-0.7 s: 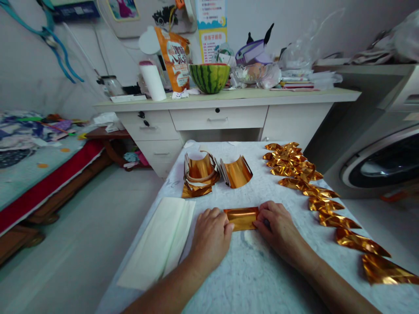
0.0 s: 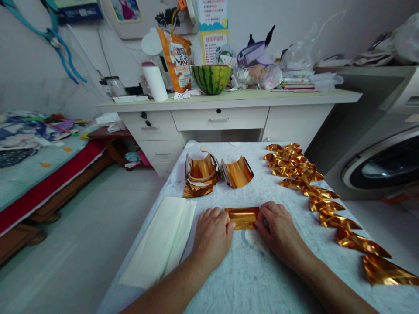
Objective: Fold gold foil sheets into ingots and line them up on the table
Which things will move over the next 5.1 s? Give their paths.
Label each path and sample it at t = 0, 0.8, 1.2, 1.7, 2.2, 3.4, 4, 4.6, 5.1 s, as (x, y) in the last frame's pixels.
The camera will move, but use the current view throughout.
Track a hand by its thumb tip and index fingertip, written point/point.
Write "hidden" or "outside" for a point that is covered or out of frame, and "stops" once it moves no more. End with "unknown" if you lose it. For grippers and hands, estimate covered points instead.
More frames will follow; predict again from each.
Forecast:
gold foil sheet with white back: (243, 219) (240, 218) (241, 219) (245, 218) (242, 219) (244, 219) (247, 221) (248, 231) (248, 217)
left hand: (230, 224)/(228, 228) (229, 225)/(231, 226) (228, 226)/(230, 225) (229, 225)/(232, 228) (236, 240)/(239, 237) (233, 230)/(233, 219) (234, 221)/(233, 226) (228, 215)/(227, 211) (248, 236)/(255, 219)
right hand: (257, 220)/(259, 224) (241, 223)/(247, 226) (244, 225)/(249, 221) (272, 221)/(268, 213) (255, 229)/(251, 233) (259, 226)/(256, 205) (261, 217)/(258, 222) (260, 217)/(264, 220) (254, 218)/(258, 222)

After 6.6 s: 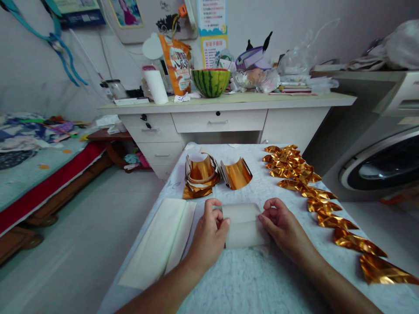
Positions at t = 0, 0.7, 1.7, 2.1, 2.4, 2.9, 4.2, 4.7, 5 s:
left hand: (226, 219)/(223, 208) (232, 230)/(245, 233) (236, 240)/(245, 232) (238, 235)/(237, 237) (234, 228)/(235, 234) (232, 227)/(236, 228) (231, 227)/(233, 233) (225, 228)/(221, 219) (226, 228)/(224, 221)
right hand: (258, 214)/(263, 211) (266, 222)/(261, 228) (265, 239)/(263, 252) (262, 231)/(257, 237) (259, 224)/(257, 229) (258, 223)/(258, 226) (258, 223)/(254, 224) stops

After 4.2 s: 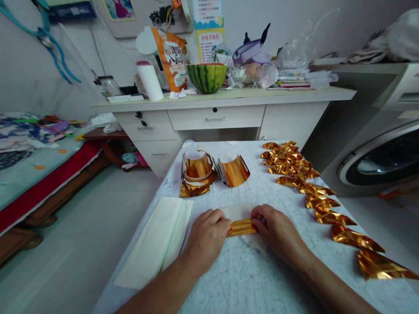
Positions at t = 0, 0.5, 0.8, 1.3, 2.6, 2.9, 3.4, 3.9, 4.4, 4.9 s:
left hand: (228, 225)/(231, 230) (223, 226)/(219, 217) (224, 226)/(221, 219) (223, 225)/(220, 215) (227, 223)/(227, 228) (226, 228)/(225, 223) (226, 225)/(226, 224) (225, 225)/(225, 221) (226, 225)/(233, 223) (233, 238)/(238, 233)
right hand: (256, 220)/(251, 221) (256, 220)/(252, 221) (256, 220)/(252, 221) (257, 220)/(252, 221) (256, 218)/(252, 222) (256, 218)/(252, 221) (257, 218)/(252, 222) (256, 218)/(252, 221) (257, 217)/(254, 215) (258, 217)/(257, 211)

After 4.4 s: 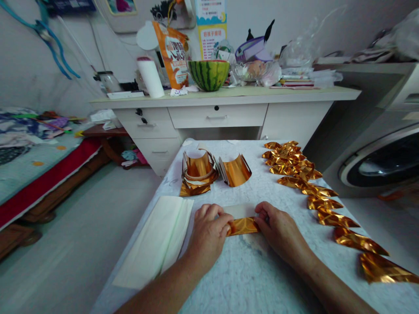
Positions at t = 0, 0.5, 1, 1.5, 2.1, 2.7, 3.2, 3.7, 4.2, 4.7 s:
left hand: (227, 225)/(234, 223) (233, 238)/(239, 233) (244, 251)/(245, 229) (248, 259)/(245, 230) (249, 258)/(245, 231) (232, 238)/(236, 242) (226, 231)/(228, 231) (223, 233)/(228, 230) (224, 234)/(235, 225) (231, 229)/(235, 231)
right hand: (258, 217)/(255, 216) (259, 218)/(258, 211) (259, 216)/(258, 211) (258, 216)/(258, 213) (251, 224)/(245, 232) (243, 227)/(243, 228) (236, 229)/(243, 227) (257, 226)/(253, 207) (268, 226)/(261, 219) (255, 226)/(249, 228)

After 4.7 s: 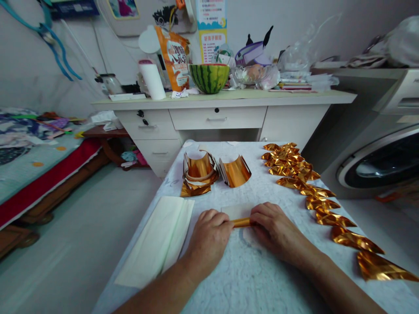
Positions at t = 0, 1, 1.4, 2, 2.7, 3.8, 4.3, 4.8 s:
left hand: (232, 229)/(236, 230) (235, 230)/(246, 218) (238, 236)/(240, 238) (241, 238)/(245, 240) (239, 235)/(239, 238) (236, 232)/(238, 238) (237, 233)/(238, 235) (234, 233)/(234, 228)
right hand: (255, 225)/(249, 228) (248, 227)/(247, 229) (247, 237)/(244, 242) (251, 235)/(251, 242) (250, 232)/(251, 238) (251, 230)/(252, 238) (251, 230)/(251, 237) (252, 229)/(248, 233)

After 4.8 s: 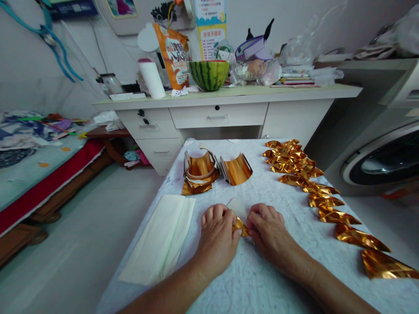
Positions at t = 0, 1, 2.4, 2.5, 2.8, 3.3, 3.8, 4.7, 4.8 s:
left hand: (235, 231)/(235, 226) (232, 233)/(234, 228) (229, 217)/(224, 194) (230, 215)/(224, 193) (233, 217)/(225, 194) (222, 235)/(237, 207) (244, 240)/(244, 247) (239, 240)/(240, 243) (239, 241)/(240, 244)
right hand: (253, 227)/(249, 230) (259, 230)/(253, 212) (251, 225)/(255, 196) (252, 221)/(258, 193) (254, 213)/(255, 216) (259, 207)/(262, 202) (254, 216)/(253, 217) (252, 243)/(246, 240) (249, 239)/(246, 242)

